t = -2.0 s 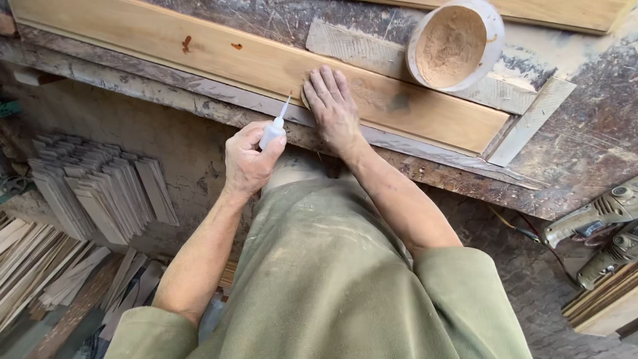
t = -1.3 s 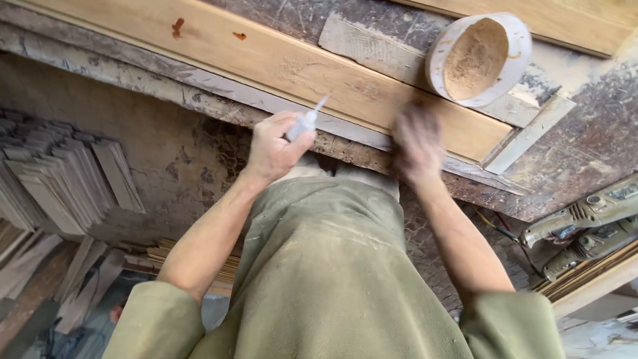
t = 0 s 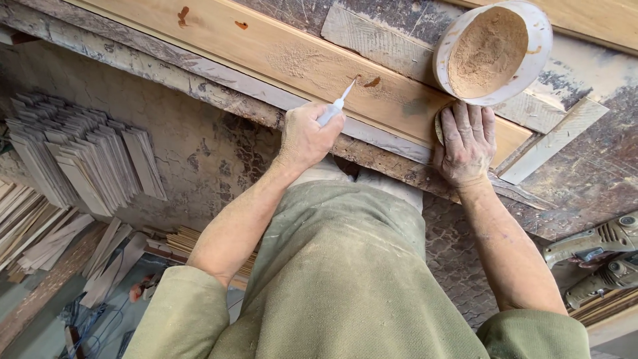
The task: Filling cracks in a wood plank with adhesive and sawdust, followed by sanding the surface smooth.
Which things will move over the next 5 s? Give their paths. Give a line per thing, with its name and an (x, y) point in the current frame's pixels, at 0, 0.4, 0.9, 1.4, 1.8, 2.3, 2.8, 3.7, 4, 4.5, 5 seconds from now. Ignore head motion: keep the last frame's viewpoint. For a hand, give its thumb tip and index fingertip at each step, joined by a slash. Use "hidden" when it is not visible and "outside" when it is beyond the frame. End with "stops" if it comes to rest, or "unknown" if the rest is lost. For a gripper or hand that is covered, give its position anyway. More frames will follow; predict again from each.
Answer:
small white glue bottle: (331, 112) (329, 115) (330, 112) (275, 111) (269, 107) (304, 115) (334, 114) (326, 115) (333, 113) (343, 119) (289, 109)
round sandpaper pad: (441, 127) (438, 126) (442, 124) (418, 122) (402, 121) (392, 121) (425, 128) (426, 128) (426, 129) (426, 128) (383, 127)
left hand: (341, 117)/(330, 129) (339, 120)/(326, 133) (342, 116)/(325, 131) (286, 118)/(280, 124) (282, 112)/(275, 121) (314, 121)/(305, 128) (346, 120)/(330, 133) (336, 119)/(321, 134) (344, 117)/(328, 132) (353, 123)/(340, 135) (300, 113)/(293, 124)
right hand: (441, 129)/(442, 106) (440, 129)/(439, 106) (442, 125)/(442, 103) (323, 109)/(309, 86) (398, 129)/(398, 98) (400, 129)/(387, 104) (426, 138)/(428, 110) (428, 139)/(429, 110) (429, 138)/(429, 111) (429, 138)/(429, 110) (391, 131)/(380, 109)

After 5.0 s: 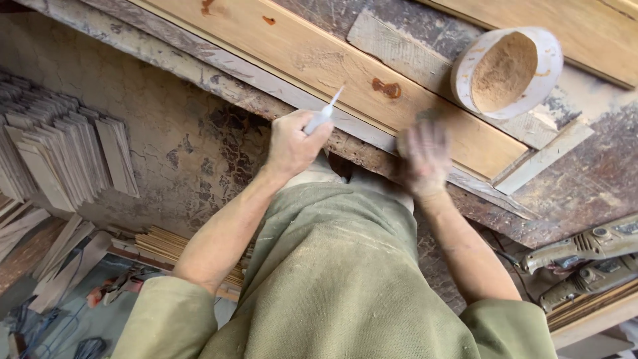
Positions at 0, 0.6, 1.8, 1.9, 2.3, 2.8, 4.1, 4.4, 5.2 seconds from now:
small white glue bottle: (319, 120) (254, 109) (172, 27) (183, 25) (182, 12) (138, 23) (185, 22) (180, 28) (57, 9)
round sandpaper pad: (403, 144) (397, 131) (219, 28) (256, 46) (308, 66) (253, 58) (283, 53) (279, 55) (218, 46)
left hand: (330, 125)/(320, 134) (263, 114)/(255, 126) (178, 32)/(177, 37) (188, 29)/(188, 36) (188, 16)/(183, 37) (147, 24)/(146, 42) (193, 24)/(184, 44) (187, 31)/(181, 50) (61, 6)/(71, 26)
right hand: (409, 148)/(402, 127) (391, 140)/(395, 111) (228, 32)/(215, 7) (260, 49)/(251, 27) (314, 74)/(305, 46) (265, 61)/(246, 28) (291, 57)/(279, 34) (285, 62)/(275, 37) (218, 49)/(213, 28)

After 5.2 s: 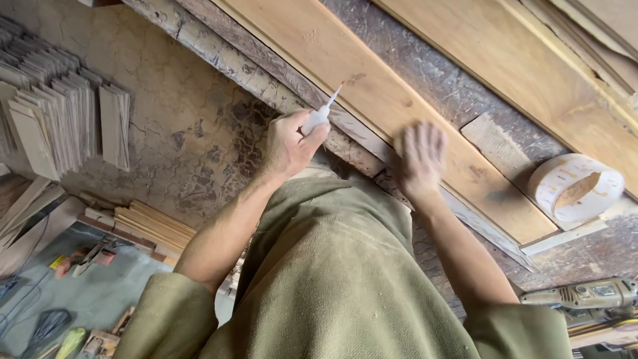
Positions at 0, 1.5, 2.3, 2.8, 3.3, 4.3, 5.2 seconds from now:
small white glue bottle: (316, 120) (300, 97) (215, 76) (255, 62) (309, 89) (355, 100) (315, 83)
round sandpaper pad: (400, 147) (417, 142) (268, 30) (298, 69) (463, 125) (477, 125) (476, 126)
left hand: (328, 125)/(318, 132) (313, 101)/(300, 118) (222, 77)/(217, 100) (268, 69)/(250, 87) (316, 94)/(298, 102) (360, 112)/(345, 116) (322, 89)/(312, 99)
right hand: (398, 148)/(401, 133) (416, 142)/(423, 121) (300, 64)/(302, 26) (327, 95)/(321, 70) (459, 137)/(479, 113) (460, 135)/(484, 112) (466, 135)/(485, 113)

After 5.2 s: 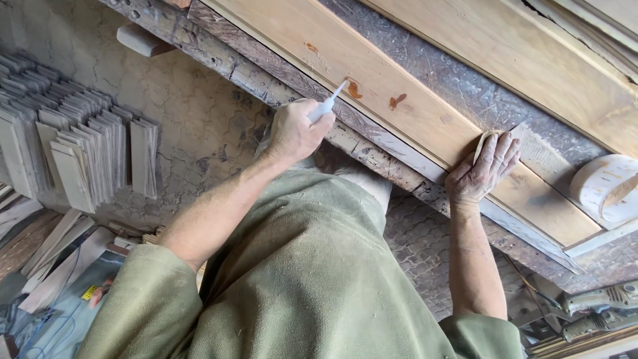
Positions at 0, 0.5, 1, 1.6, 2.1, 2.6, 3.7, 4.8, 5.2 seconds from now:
small white glue bottle: (322, 110) (292, 123) (295, 119) (284, 185) (448, 262) (501, 254) (515, 262) (181, 149) (104, 95)
round sandpaper pad: (481, 146) (307, 68) (364, 120) hidden hidden hidden hidden hidden hidden
left hand: (329, 115)/(320, 124) (299, 132)/(297, 124) (308, 127)/(296, 131) (293, 191)/(287, 189) (451, 267)/(447, 265) (506, 262)/(496, 254) (518, 270)/(507, 260) (194, 151)/(189, 169) (122, 108)/(120, 106)
right hand: (473, 153)/(492, 131) (310, 77)/(318, 50) (390, 160)/(406, 132) (358, 157)/(350, 139) (516, 237)/(533, 234) (545, 267)/(571, 263) (567, 277)/(591, 273) (321, 129)/(315, 100) (164, 52)/(132, 16)

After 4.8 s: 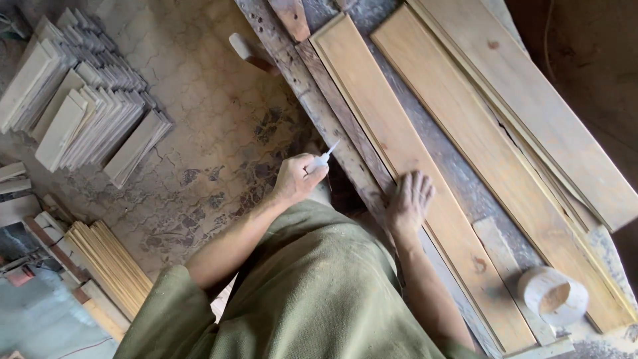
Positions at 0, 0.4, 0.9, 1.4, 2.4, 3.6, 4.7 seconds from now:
small white glue bottle: (318, 164) (315, 110) (429, 201) (425, 264) (458, 319) (417, 220) (435, 146)
round sandpaper pad: hidden hidden (432, 282) (472, 356) outside hidden outside
white tub of sawdust: (553, 296) (553, 296) (553, 296) (553, 296) outside outside outside
pale wood plank with knots: (424, 172) (424, 172) (424, 172) (424, 172) (424, 172) (429, 228) (536, 110)
left hand: (330, 169)/(312, 180) (325, 123)/(315, 120) (428, 210)/(415, 200) (421, 276)/(426, 264) (455, 327)/(463, 317) (421, 227)/(422, 218) (430, 158)/(435, 143)
right hand: (394, 195)/(406, 173) (330, 100)/(335, 75) (435, 283)/(448, 275) outside outside (459, 267)/(477, 278) (532, 140)/(561, 132)

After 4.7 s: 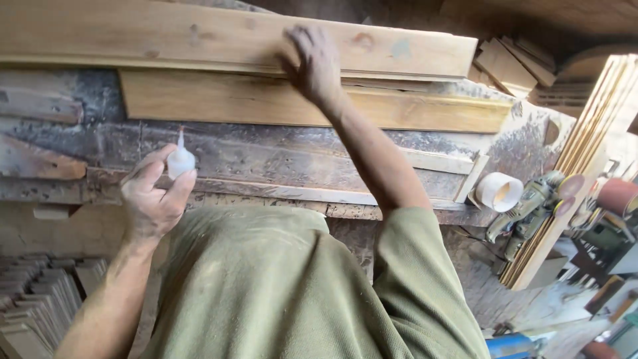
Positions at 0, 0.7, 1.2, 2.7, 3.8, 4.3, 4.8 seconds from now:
small white glue bottle: (180, 162) (343, 203) (360, 232) (392, 247) (494, 242) (491, 244) (494, 228)
pale wood plank with knots: (244, 42) (427, 113) (427, 113) (427, 113) hidden hidden hidden
yellowish wood plank: (294, 102) (350, 118) (349, 126) (285, 135) stops
left hand: (188, 174)/(178, 158) (354, 209)/(344, 205) (371, 231)/(363, 230) (396, 255)/(395, 245) (499, 245)/(491, 247) (495, 250)/(490, 239) (500, 232)/(493, 228)
right hand: (277, 63)/(285, 40) (445, 157)/(464, 120) (436, 143)/(446, 150) (423, 239)/(434, 232) (504, 213)/(504, 212) (457, 211)/(486, 194) (464, 220)/(494, 202)

